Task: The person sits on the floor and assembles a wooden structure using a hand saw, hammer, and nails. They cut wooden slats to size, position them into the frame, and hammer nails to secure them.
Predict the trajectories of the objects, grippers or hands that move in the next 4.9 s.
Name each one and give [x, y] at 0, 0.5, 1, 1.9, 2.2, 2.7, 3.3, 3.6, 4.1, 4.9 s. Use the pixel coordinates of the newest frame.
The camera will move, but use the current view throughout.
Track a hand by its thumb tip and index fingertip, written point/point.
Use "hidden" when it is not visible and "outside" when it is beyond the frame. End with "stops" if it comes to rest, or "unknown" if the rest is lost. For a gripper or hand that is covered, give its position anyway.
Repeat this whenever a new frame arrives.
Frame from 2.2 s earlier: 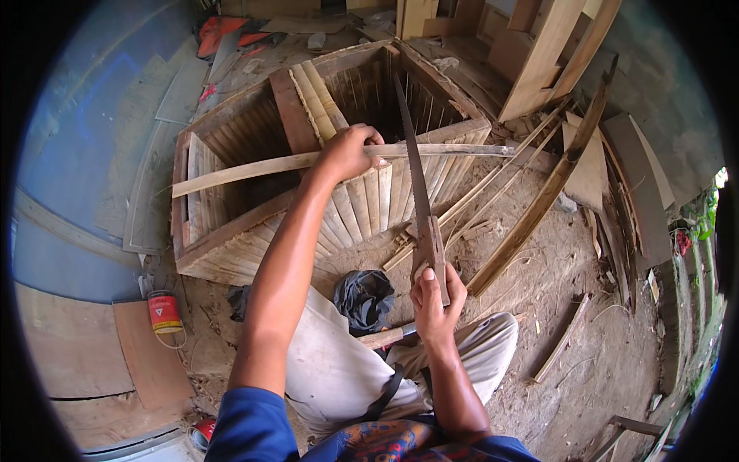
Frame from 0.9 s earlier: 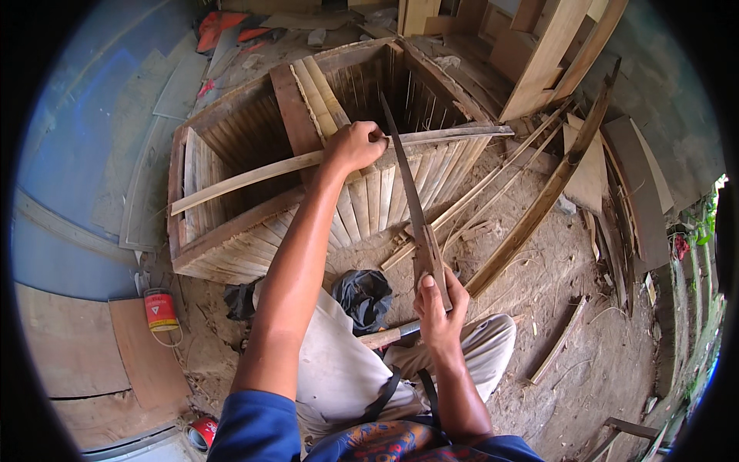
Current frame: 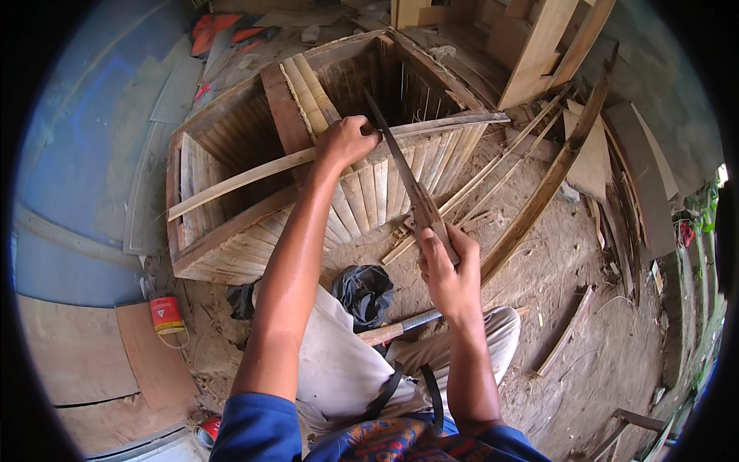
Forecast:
hand saw with wooden handle: [409, 180] [405, 184] [402, 170] [400, 162] [406, 186] [406, 168] [401, 171] [403, 181] [414, 211] [392, 139]
left hand: [379, 134]/[370, 130] [382, 137]/[371, 133] [380, 136]/[370, 133] [362, 132]/[361, 138] [367, 127]/[363, 141] [367, 127]/[365, 138] [368, 124]/[363, 136] [366, 123]/[362, 136] [371, 123]/[365, 137] [364, 124]/[359, 137]
right hand: [422, 233]/[424, 247] [417, 236]/[417, 256] [412, 222]/[413, 242] [410, 210]/[409, 230] [419, 247]/[416, 262] [421, 226]/[417, 243] [414, 233]/[411, 247] [413, 234]/[411, 245] [428, 284]/[422, 293] [406, 202]/[405, 214]

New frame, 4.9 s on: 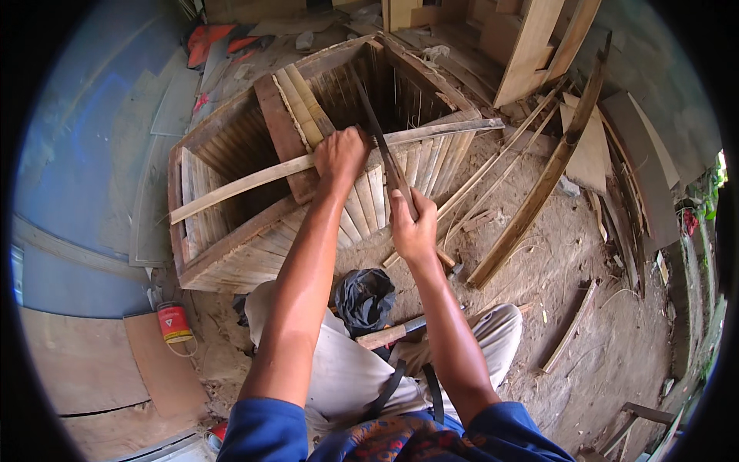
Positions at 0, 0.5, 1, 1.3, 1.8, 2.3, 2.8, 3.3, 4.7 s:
hand saw with wooden handle: [382, 146] [386, 154] [398, 185] [397, 193] [385, 166] [384, 142] [378, 144] [472, 250] [417, 250]
left hand: [356, 131]/[352, 144] [357, 132]/[354, 143] [362, 132]/[358, 144] [359, 133]/[355, 145] [356, 130]/[353, 141] [359, 135]/[358, 145] [356, 130]/[351, 142] [368, 147]/[359, 135] [356, 144]/[353, 143]
right hand: [398, 206]/[399, 219] [401, 219]/[398, 224] [412, 252]/[407, 254] [411, 265]/[407, 274] [401, 228]/[399, 240] [398, 199]/[398, 217] [390, 200]/[393, 210] [455, 340]/[452, 334] [426, 343]/[428, 336]

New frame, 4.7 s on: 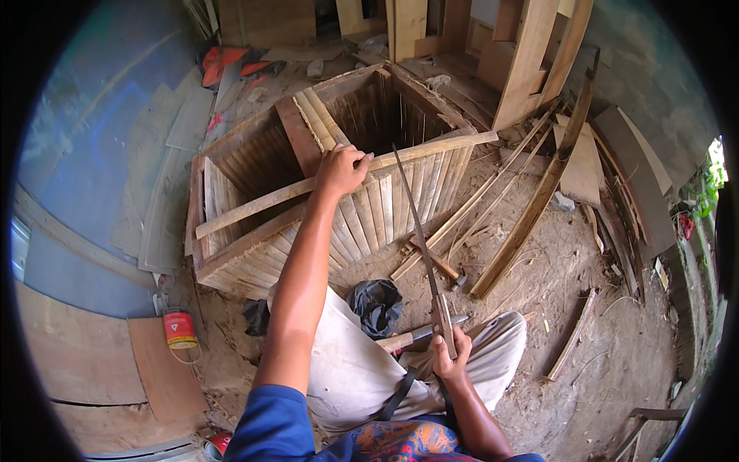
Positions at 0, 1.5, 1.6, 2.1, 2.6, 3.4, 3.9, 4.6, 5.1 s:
hand saw with wooden handle: [425, 252] [419, 227] [418, 226] [416, 227] [419, 222] [401, 168] [424, 240] [426, 245] [439, 245]
left hand: [371, 159]/[367, 159] [374, 155]/[357, 161] [377, 155]/[361, 159] [361, 155]/[351, 144] [362, 158]/[355, 148] [364, 156]/[359, 147] [359, 161]/[355, 150] [356, 159]/[351, 147] [352, 149]/[344, 149]
right hand: [435, 337]/[437, 333] [434, 301]/[434, 310] [434, 298]/[434, 310] [439, 299]/[444, 311] [446, 293]/[444, 300] [425, 219]/[421, 232] [453, 315]/[445, 318] [448, 317]/[442, 320] [469, 326]/[460, 330]

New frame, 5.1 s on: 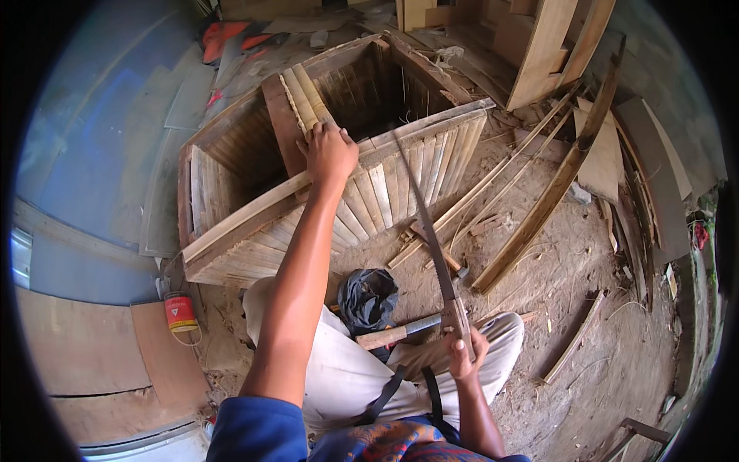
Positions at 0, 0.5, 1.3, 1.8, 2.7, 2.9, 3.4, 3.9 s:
hand saw with wooden handle: [435, 245] [464, 254] [416, 235] [416, 229] [409, 215] [411, 223] [402, 158] [400, 147]
left hand: [341, 132]/[334, 131] [364, 157]/[356, 147] [354, 125]/[349, 128] [368, 133]/[361, 142] [358, 131]/[348, 124] [357, 131]/[349, 123] [365, 129]/[354, 119] [366, 129]/[353, 117]
right hand: [458, 340]/[451, 338] [466, 361]/[462, 356] [426, 325]/[426, 332] [426, 317]/[427, 326] [422, 302]/[427, 316] [426, 314]/[430, 324] [424, 218]/[423, 234] [428, 191]/[425, 207]

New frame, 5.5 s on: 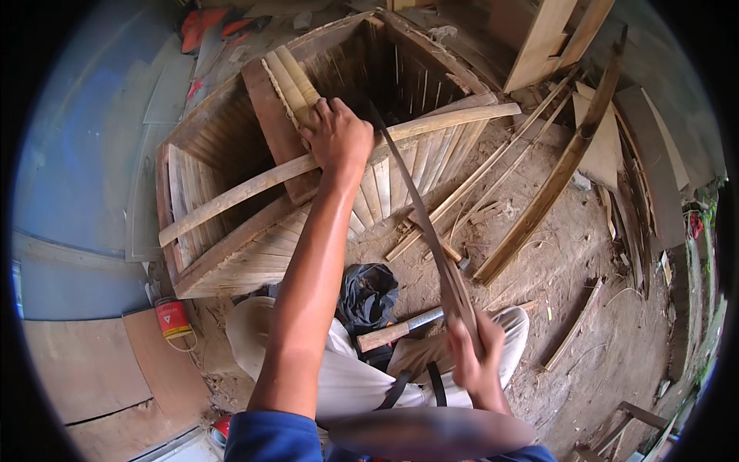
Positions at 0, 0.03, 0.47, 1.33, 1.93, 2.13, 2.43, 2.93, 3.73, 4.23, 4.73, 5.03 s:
hand saw with wooden handle: [430, 233] [432, 233] [403, 164] [430, 209] [421, 206] [420, 226] [426, 231] [421, 197] [421, 217] [416, 180] [420, 218] [419, 208]
long bamboo slat: [337, 151] [338, 151] [339, 144] [338, 141] [333, 143] [331, 143] [330, 143] [330, 146] [331, 145] [331, 139] [330, 138] [332, 133]
left hand: [350, 117]/[336, 107] [349, 118]/[336, 107] [347, 113]/[335, 104] [354, 106]/[351, 104] [371, 138]/[361, 131] [368, 135]/[356, 136] [371, 137]/[355, 134] [375, 137]/[357, 132] [374, 138]/[357, 136] [374, 133]/[356, 135] [375, 126]/[354, 136] [374, 120]/[354, 127]
right hand: [451, 292]/[442, 293] [458, 312]/[448, 303] [427, 234]/[428, 248] [443, 287]/[442, 298] [444, 295]/[440, 302] [438, 312]/[435, 323] [447, 319]/[443, 332] [445, 255]/[440, 277] [444, 292]/[436, 309] [438, 255]/[432, 269] [442, 305]/[441, 320] [440, 291]/[438, 305]

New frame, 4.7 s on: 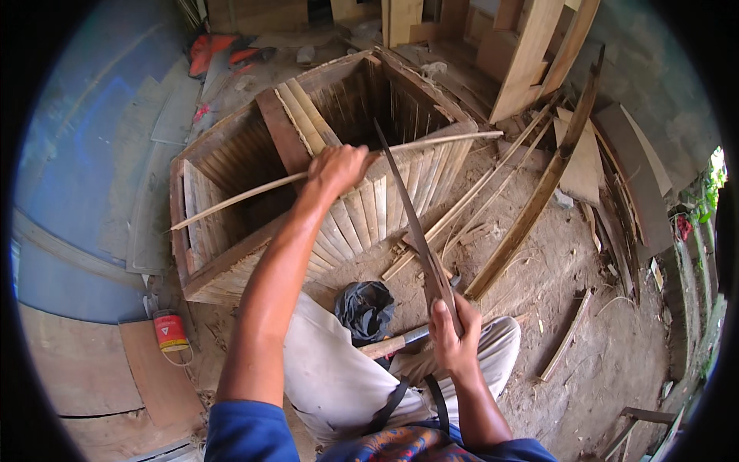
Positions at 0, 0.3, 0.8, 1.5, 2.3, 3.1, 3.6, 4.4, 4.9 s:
hand saw with wooden handle: [415, 226] [413, 219] [405, 210] [412, 214] [411, 188] [394, 156] [385, 134] [416, 224] [469, 204]
left hand: [375, 155]/[357, 163] [374, 149]/[357, 156] [366, 130]/[353, 150] [366, 132]/[359, 154] [375, 131]/[367, 153] [369, 127]/[361, 150] stops
right hand: [436, 299]/[435, 316] [433, 289]/[433, 304] [423, 285]/[425, 299] [434, 280]/[428, 293] [428, 231]/[424, 254] [407, 201]/[406, 217] [398, 178]/[399, 195] [429, 277]/[422, 290] [455, 297]/[454, 292]

